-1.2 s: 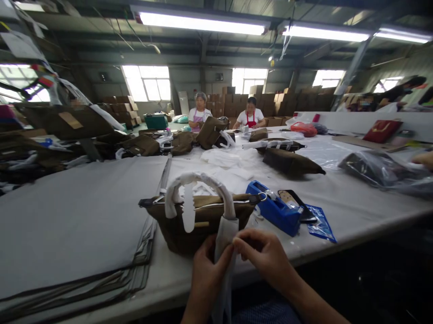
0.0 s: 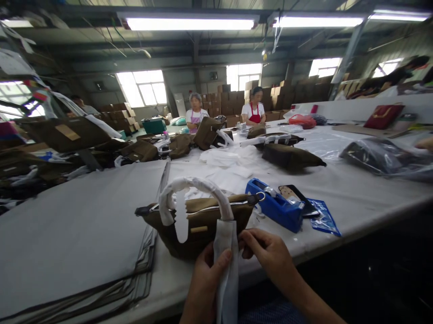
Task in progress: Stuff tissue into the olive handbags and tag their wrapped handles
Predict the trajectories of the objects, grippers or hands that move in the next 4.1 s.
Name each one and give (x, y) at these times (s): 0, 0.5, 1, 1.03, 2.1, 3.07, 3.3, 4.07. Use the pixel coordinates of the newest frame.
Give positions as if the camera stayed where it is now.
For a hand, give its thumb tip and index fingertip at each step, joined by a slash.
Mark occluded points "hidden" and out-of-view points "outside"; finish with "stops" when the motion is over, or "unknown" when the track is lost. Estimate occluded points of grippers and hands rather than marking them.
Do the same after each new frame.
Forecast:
right hand: (240, 231)/(238, 243) (248, 236)/(242, 234) (236, 279)/(235, 265) (236, 278)/(235, 266) (258, 243)/(253, 237) (306, 195)/(304, 203) (308, 206)/(307, 214) (293, 250)/(290, 259)

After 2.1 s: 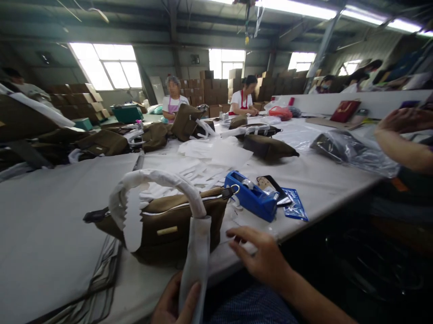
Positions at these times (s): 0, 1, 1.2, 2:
right hand: (233, 242)/(228, 235) (281, 188)/(279, 195) (283, 199)/(281, 205) (266, 245)/(264, 253)

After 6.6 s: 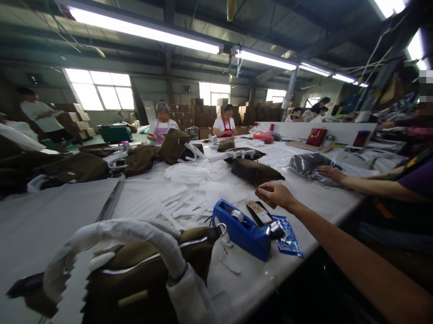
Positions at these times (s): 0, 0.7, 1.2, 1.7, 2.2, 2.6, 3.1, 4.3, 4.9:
olive handbag with serrated white tab: (139, 283) (139, 283) outside outside (125, 311) outside outside outside outside
right hand: (259, 192)/(258, 193) (242, 272)/(241, 263) (132, 297)/(136, 299) (144, 310)/(139, 310) outside outside outside/(123, 318) outside outside/(152, 299)

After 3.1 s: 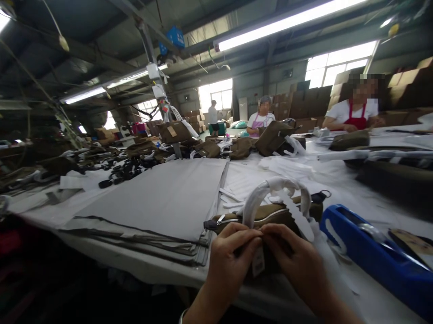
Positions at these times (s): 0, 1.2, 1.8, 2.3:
left hand: (258, 242)/(264, 236) (253, 244)/(260, 246) (236, 250)/(233, 235) (222, 260)/(212, 246)
right hand: (265, 236)/(263, 233) (260, 243)/(263, 244) (276, 250)/(275, 238) (326, 241)/(327, 228)

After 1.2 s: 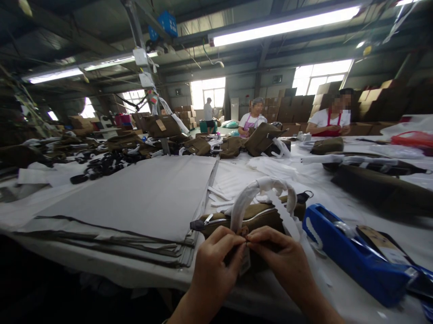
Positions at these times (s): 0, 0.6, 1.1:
left hand: (241, 244)/(248, 246) (223, 251)/(221, 236) (209, 261)/(198, 247)
right hand: (247, 244)/(251, 244) (263, 249)/(262, 237) (309, 240)/(311, 228)

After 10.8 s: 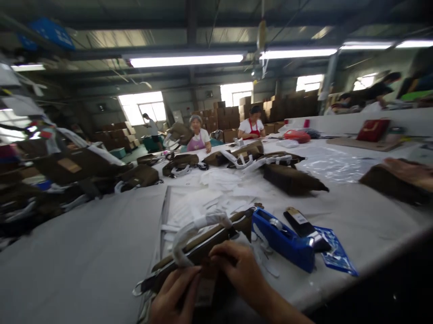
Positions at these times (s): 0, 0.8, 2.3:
brown barcode hang tag: (206, 286) (204, 295) (204, 292)
left hand: (194, 285)/(199, 275) (197, 276)/(203, 269) (199, 287)/(206, 284)
right hand: (213, 260)/(210, 261) (209, 272)/(213, 278) (211, 276)/(206, 272)

